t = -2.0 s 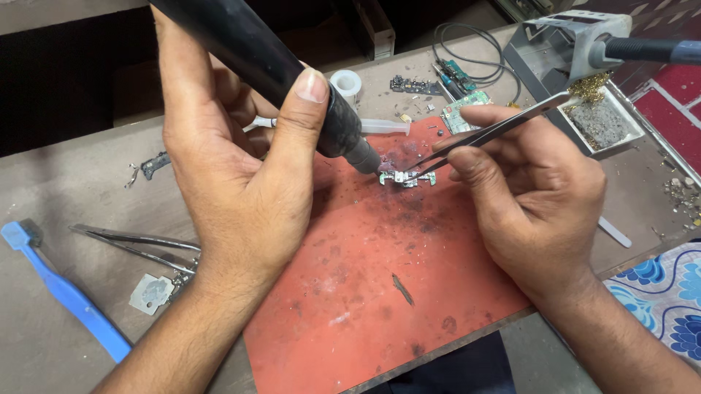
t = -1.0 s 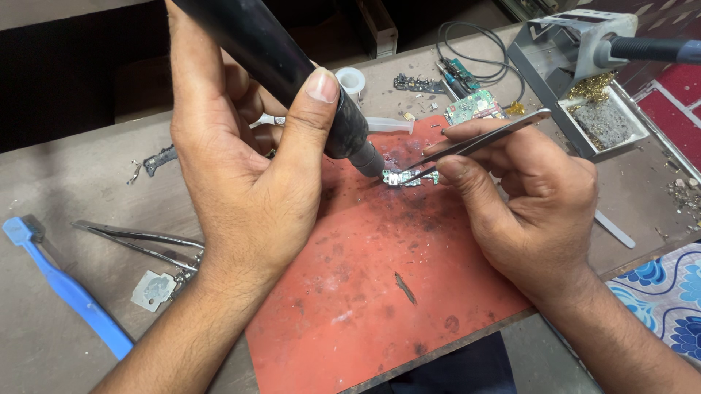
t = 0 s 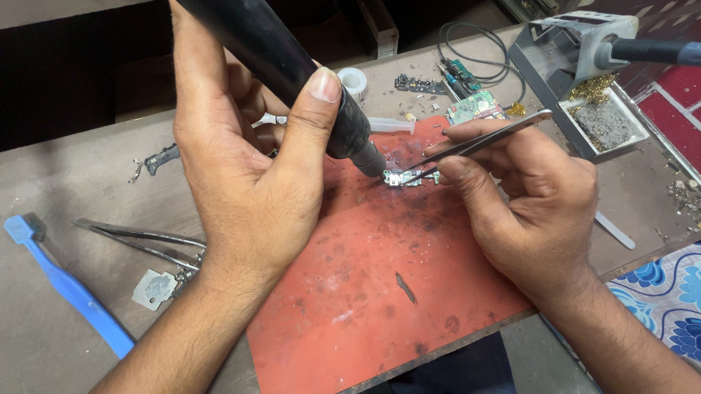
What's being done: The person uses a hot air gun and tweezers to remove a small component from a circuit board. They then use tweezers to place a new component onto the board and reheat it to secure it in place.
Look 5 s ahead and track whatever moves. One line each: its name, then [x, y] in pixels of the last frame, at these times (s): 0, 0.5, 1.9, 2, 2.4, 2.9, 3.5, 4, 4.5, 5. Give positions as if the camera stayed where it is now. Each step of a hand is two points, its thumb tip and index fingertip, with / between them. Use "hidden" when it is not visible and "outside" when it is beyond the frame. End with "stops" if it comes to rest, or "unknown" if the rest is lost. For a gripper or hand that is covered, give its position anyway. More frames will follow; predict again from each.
black hot air gun: [287, 73] [288, 73] [289, 73] [289, 72] [287, 72] [289, 69] [314, 71] [316, 72] stops
straight dark metal tweezers: [479, 141] [479, 141] [479, 142] [480, 142] [486, 141] [506, 135] [514, 127] [508, 128] [493, 134] [489, 136]
left hand: [323, 75]/outside [323, 75]/outside [324, 74]/outside [325, 78]/outside [325, 72]/outside [328, 66]/outside [360, 84]/outside [361, 89]/outside stops
right hand: [452, 160]/[456, 134] [453, 160]/[457, 130] [453, 160]/[459, 128] [453, 161]/[458, 129] [459, 158]/[465, 134] [473, 145]/[492, 134] [482, 133]/[499, 121] [473, 137]/[492, 126] [462, 148]/[475, 130] [456, 149]/[471, 133]

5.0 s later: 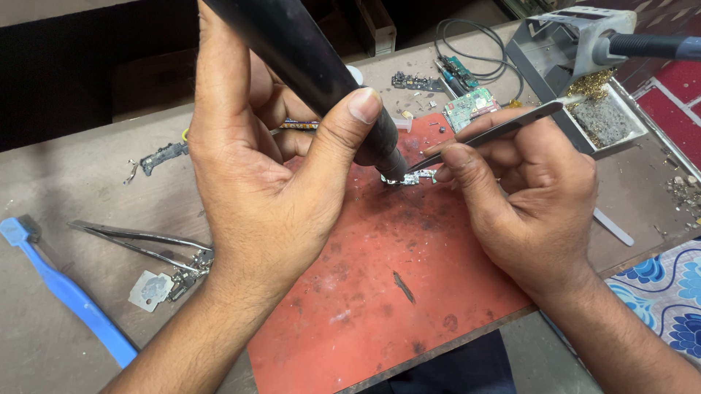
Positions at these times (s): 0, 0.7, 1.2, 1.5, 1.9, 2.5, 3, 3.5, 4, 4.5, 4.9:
black hot air gun: [314, 74] [308, 71] [303, 70] [305, 70] [300, 68] stops
straight dark metal tweezers: [486, 136] [485, 136] [484, 136] [485, 136] [482, 139] [478, 140] stops
left hand: [356, 91]/outside [353, 83]/outside [349, 78]/outside [351, 79]/outside [343, 76]/outside stops

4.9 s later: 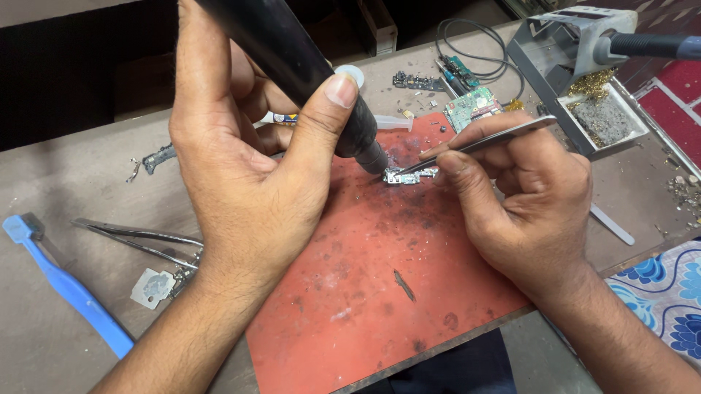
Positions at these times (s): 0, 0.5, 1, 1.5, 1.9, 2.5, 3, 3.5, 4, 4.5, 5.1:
straight dark metal tweezers: [478, 143] [477, 143] [478, 147] [479, 143] [477, 138] [492, 128] [493, 128] [496, 126] [485, 133] stops
left hand: [343, 76]/outside [341, 75]/outside [345, 75]/outside [351, 68]/outside [340, 71]/outside [320, 109]/outside [318, 114]/outside [316, 103]/outside [322, 99]/outside [317, 110]/outside [329, 91]/outside
right hand: [449, 153]/[462, 142] [448, 151]/[464, 140] [448, 154]/[462, 142] [448, 151]/[465, 136] [449, 151]/[462, 136] [464, 139]/[472, 128] [465, 138]/[469, 131] [466, 137]/[474, 131] [460, 144]/[469, 131] stops

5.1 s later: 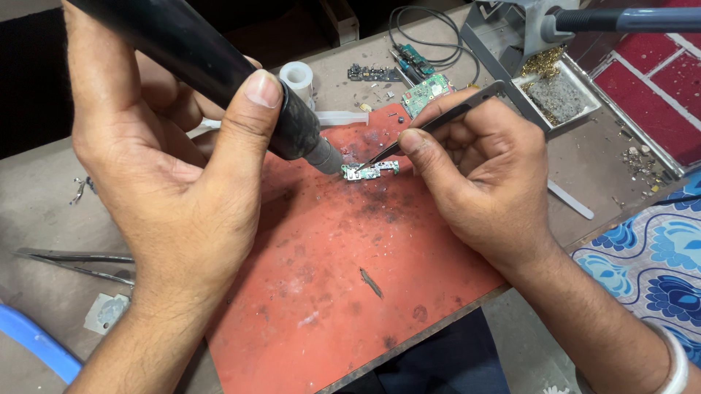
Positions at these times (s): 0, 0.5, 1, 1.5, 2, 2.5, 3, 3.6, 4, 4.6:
black hot air gun: [216, 69] [216, 67] [220, 67] [215, 65] [208, 63] [225, 68] [194, 54] [193, 53] [195, 53] [198, 49]
straight dark metal tweezers: [434, 124] [433, 127] [433, 128] [433, 126] [432, 126] [433, 125] [485, 101] [501, 91] [485, 96] [485, 96]
left hand: [259, 93]/outside [251, 111]/outside [257, 98]/outside [248, 114]/outside [244, 110]/[107, 7] [276, 81]/outside [249, 75]/outside [262, 75]/outside [261, 72]/outside [262, 69]/outside
right hand: [410, 139]/[415, 125] [408, 141]/[413, 127] [409, 141]/[417, 127] [409, 140]/[416, 126] [407, 139]/[415, 125] [410, 141]/[419, 125] [454, 106]/[464, 98] [478, 95]/[493, 86] [460, 100]/[471, 92] [462, 99]/[471, 93]

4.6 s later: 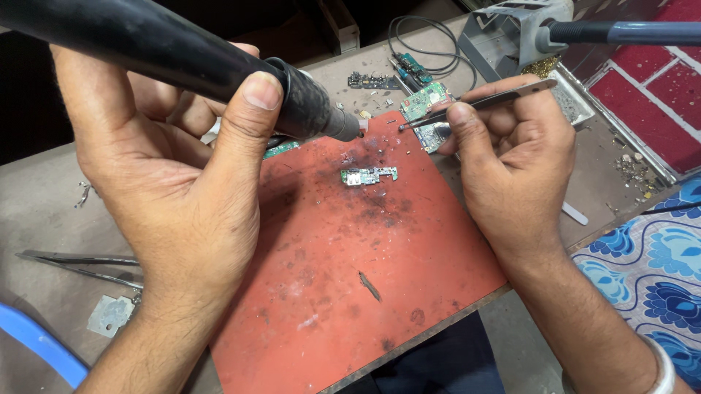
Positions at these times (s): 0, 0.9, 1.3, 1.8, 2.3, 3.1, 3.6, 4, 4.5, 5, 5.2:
black hot air gun: [203, 62] [208, 62] [207, 64] [212, 66] [221, 70] [237, 85] stops
straight dark metal tweezers: [480, 104] [484, 108] [487, 107] [484, 103] [471, 112] [440, 128] [435, 134] [437, 134] [445, 127] stops
tiny round black component: [401, 129] [411, 138] [417, 136] [396, 141] [386, 149] [362, 168] [358, 173] [359, 171] [366, 163] stops
left hand: [264, 80]/outside [264, 82]/outside [266, 80]/outside [269, 82]/outside [271, 92]/outside [293, 104]/outside [286, 105]/outside [284, 105]/outside [289, 107]/outside stops
right hand: [457, 107]/[466, 102] [493, 94]/[488, 108] [500, 90]/[493, 105] [467, 107]/[475, 97] [451, 117]/[459, 106] [421, 141]/[429, 123] [412, 145]/[420, 128] [416, 142]/[426, 128] [426, 134]/[436, 122] stops

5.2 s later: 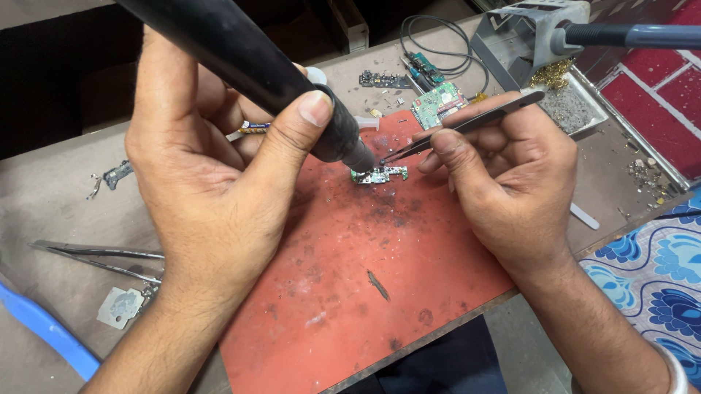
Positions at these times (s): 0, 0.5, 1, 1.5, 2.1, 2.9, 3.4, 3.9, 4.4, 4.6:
black hot air gun: [264, 76] [260, 72] [267, 73] [266, 70] [275, 74] [281, 74] [279, 75] [267, 70] stops
straight dark metal tweezers: [463, 126] [463, 124] [467, 124] [466, 122] [462, 124] [465, 124] [463, 125] [452, 131] stops
left hand: [319, 97]/outside [317, 91]/outside [317, 90]/outside [314, 93]/outside [313, 90]/outside [320, 102]/outside [321, 97]/outside [308, 82]/outside stops
right hand: [442, 134]/[452, 122] [442, 131]/[452, 119] [448, 130]/[458, 118] [446, 130]/[456, 118] [442, 132]/[452, 120] [445, 131]/[456, 117] [443, 134]/[452, 119] [433, 142]/[441, 125] [431, 144]/[437, 128] [429, 146]/[437, 128]

